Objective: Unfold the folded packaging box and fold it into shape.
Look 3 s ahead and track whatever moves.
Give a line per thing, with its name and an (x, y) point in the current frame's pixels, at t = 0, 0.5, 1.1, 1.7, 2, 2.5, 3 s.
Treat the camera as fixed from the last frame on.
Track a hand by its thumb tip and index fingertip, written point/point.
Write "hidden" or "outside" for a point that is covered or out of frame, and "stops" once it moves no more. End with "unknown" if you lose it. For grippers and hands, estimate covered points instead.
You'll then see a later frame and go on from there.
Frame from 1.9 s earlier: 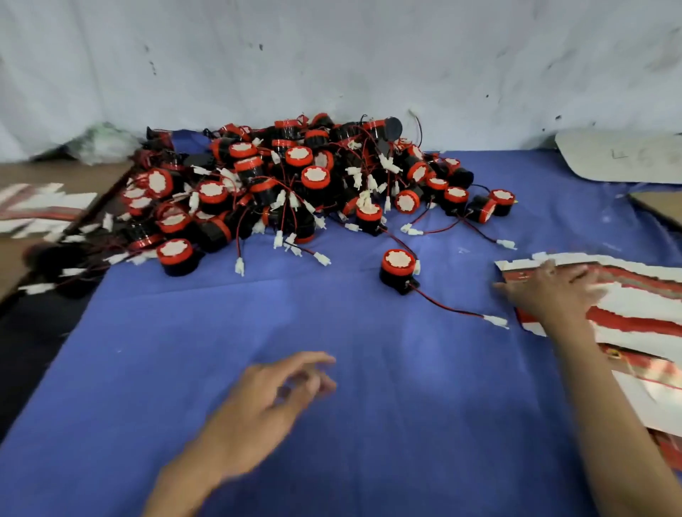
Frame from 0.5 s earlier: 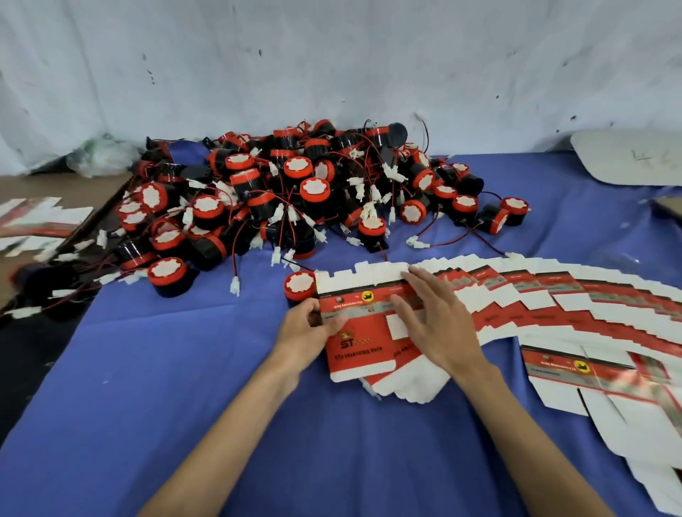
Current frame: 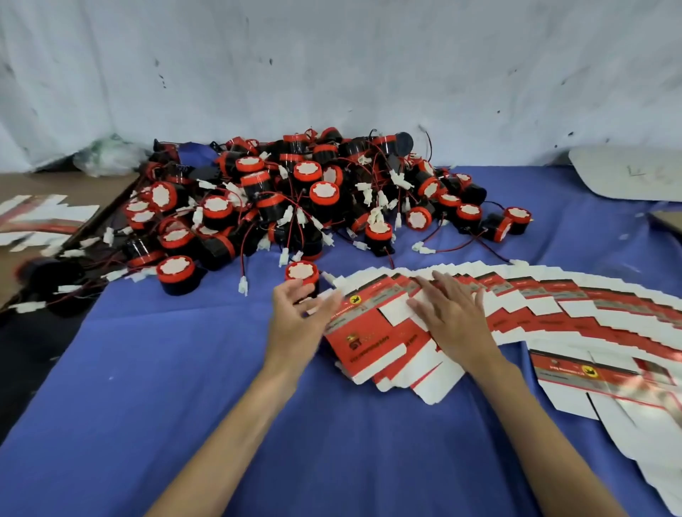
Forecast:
red and white packaging box: (373, 325) (362, 347) (360, 356) (374, 360) (376, 344) (368, 362) (364, 369)
fanned stack of flat boxes: (511, 309) (497, 319) stops
left hand: (336, 290)/(309, 284) (373, 323)/(323, 295) (338, 329)/(357, 298) (345, 352)/(364, 332) (338, 329)/(364, 300) (347, 311)/(340, 305) (342, 330)/(363, 309)
right hand: (414, 299)/(416, 275) (337, 351)/(363, 280) (345, 376)/(380, 261) (353, 364)/(347, 291) (344, 352)/(357, 285) (403, 310)/(374, 298) (388, 333)/(384, 300)

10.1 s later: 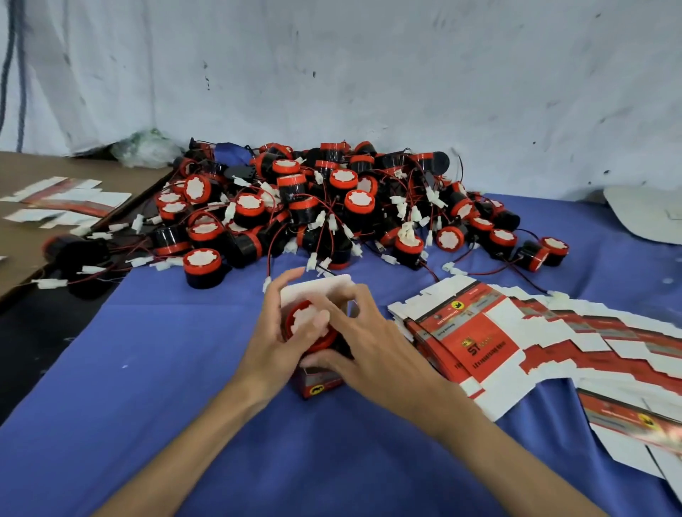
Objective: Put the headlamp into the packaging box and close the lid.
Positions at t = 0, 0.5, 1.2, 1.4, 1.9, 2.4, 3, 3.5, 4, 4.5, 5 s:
red and white packaging box: (318, 346) (341, 343) (341, 334) (342, 335) (328, 328) (333, 329) (343, 339) (348, 342) (354, 352) (355, 359) (357, 361)
red and black wired headlamp: (309, 325) (336, 344) (338, 338) (341, 338) hidden hidden hidden (352, 344) hidden hidden hidden
left hand: (325, 316)/(311, 272) (311, 325)/(330, 318) (347, 337)/(330, 297) (352, 339)/(330, 296) (360, 356)/(327, 300) (361, 357)/(329, 304) (314, 310)/(334, 303) (355, 320)/(337, 282) (377, 369)/(367, 321) (352, 347)/(367, 317) (353, 360)/(369, 332)
right hand: (300, 351)/(296, 291) (366, 321)/(322, 309) (377, 325)/(361, 303) (372, 303)/(379, 308) (308, 322)/(322, 329) (308, 332)/(306, 338) (317, 325)/(311, 315) (405, 308)/(390, 306) (376, 337)/(365, 321) (370, 339)/(374, 313) (372, 357)/(371, 329)

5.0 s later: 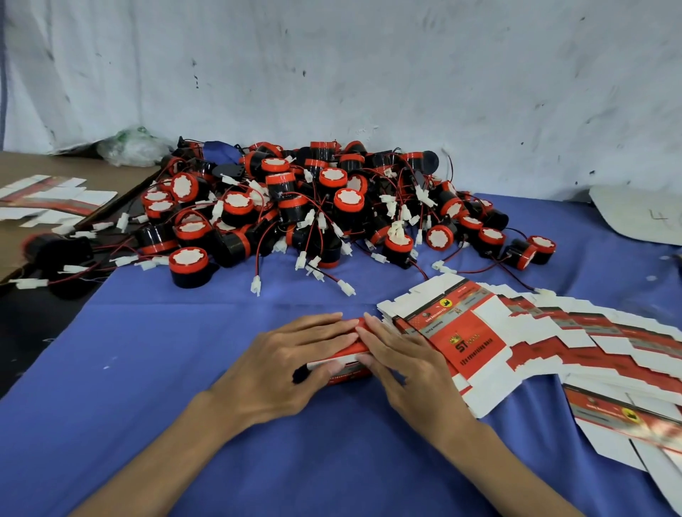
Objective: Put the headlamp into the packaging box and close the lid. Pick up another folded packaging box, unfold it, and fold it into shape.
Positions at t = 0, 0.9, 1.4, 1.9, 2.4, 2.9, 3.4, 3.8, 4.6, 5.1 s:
red and white packaging box: (341, 357) (335, 355) (284, 316) stops
red and white packaging box: (455, 328) (455, 328) (446, 323) (407, 292) (370, 394) (386, 403) (368, 363) (410, 325) (397, 368) (416, 366)
left hand: (340, 358)/(356, 329) (354, 373)/(364, 333) (289, 333)/(299, 301) (349, 308)/(348, 289) (358, 346)/(374, 351) (357, 395)/(363, 399) (355, 367)/(367, 362) (334, 277)/(325, 251) (372, 339)/(376, 360) (352, 327)/(359, 375)
right hand: (360, 355)/(359, 326) (362, 362)/(361, 326) (415, 334)/(450, 302) (473, 284)/(458, 282) (413, 343)/(393, 319) (428, 320)/(397, 318) (363, 360)/(353, 309) (374, 355)/(420, 318) (419, 335)/(395, 353) (445, 343)/(385, 354)

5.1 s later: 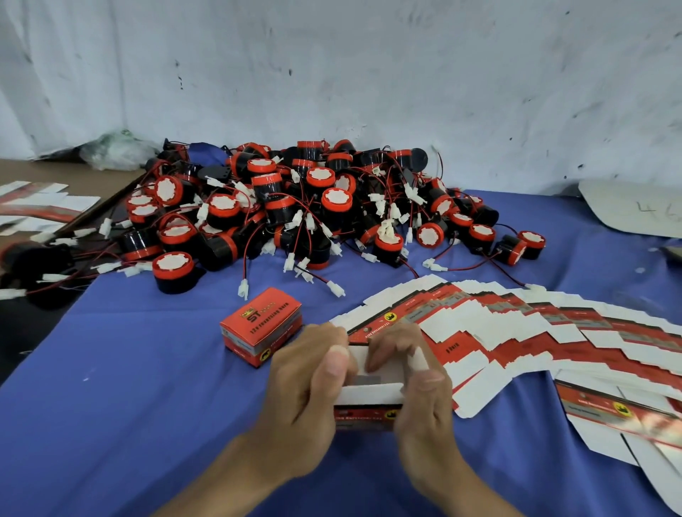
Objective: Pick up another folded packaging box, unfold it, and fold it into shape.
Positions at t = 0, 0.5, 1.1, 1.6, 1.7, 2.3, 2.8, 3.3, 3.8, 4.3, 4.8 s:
red and white packaging box: (369, 389) (353, 387) (349, 396) (352, 401) (348, 400) (361, 391) (353, 382) (365, 377) (378, 319) (313, 333) (310, 333)
fanned stack of flat boxes: (522, 332) (522, 332) (522, 332) (522, 332) (522, 332) (522, 332) (522, 332) (522, 332) (522, 332) (522, 332) (543, 346)
left hand: (334, 332)/(344, 380) (344, 338)/(347, 332) (354, 350)/(357, 336) (332, 339)/(337, 374) (328, 349)/(336, 358) (346, 363)/(366, 352) (323, 369)/(350, 338) (372, 395)/(367, 330) (339, 344)/(340, 311) (289, 315)/(273, 262) (280, 311)/(294, 293)
right hand: (429, 347)/(370, 358) (363, 348)/(352, 344) (370, 342)/(357, 353) (382, 370)/(331, 368) (378, 373)/(327, 382) (378, 348)/(385, 336) (364, 368)/(362, 313) (371, 348)/(375, 310) (344, 344)/(352, 317) (335, 268)/(324, 272) (411, 310)/(411, 319)

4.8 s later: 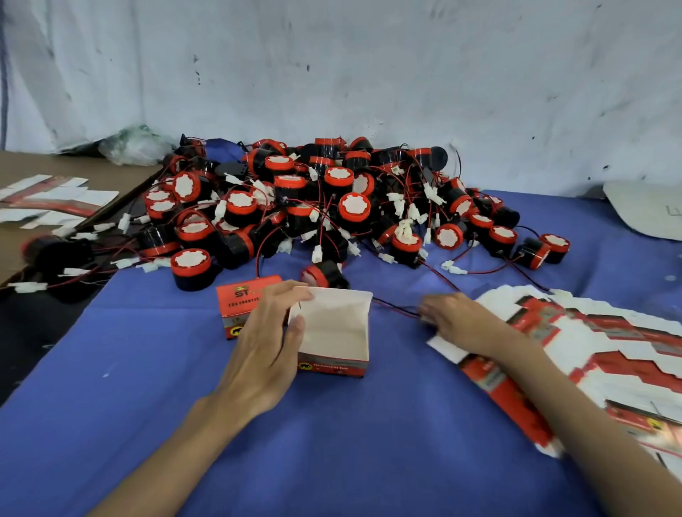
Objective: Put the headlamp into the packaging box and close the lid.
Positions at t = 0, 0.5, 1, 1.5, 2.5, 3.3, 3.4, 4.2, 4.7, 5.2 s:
red and white packaging box: (330, 336) (327, 341) (334, 347) (345, 342) (341, 335) (347, 337) (347, 338) (350, 354) (351, 355) (355, 349)
red and black wired headlamp: (325, 278) (372, 307) (313, 309) (334, 337) hidden hidden hidden hidden hidden hidden
fanned stack of flat boxes: (575, 357) (591, 374) stops
left hand: (301, 313)/(315, 294) (334, 345)/(319, 311) (334, 344)/(326, 290) (322, 350)/(328, 305) (341, 361)/(334, 305) (318, 311)/(331, 318) (325, 310)/(345, 303) (362, 357)/(356, 319) (343, 357)/(360, 331) (362, 357)/(359, 329)
right hand: (430, 314)/(430, 323) (353, 323)/(359, 278) (309, 325)/(309, 280) (376, 337)/(337, 316) (313, 332)/(318, 334) (317, 346)/(307, 351) (320, 349)/(315, 360) (371, 336)/(364, 322) (376, 356)/(368, 333) (393, 358)/(392, 319)

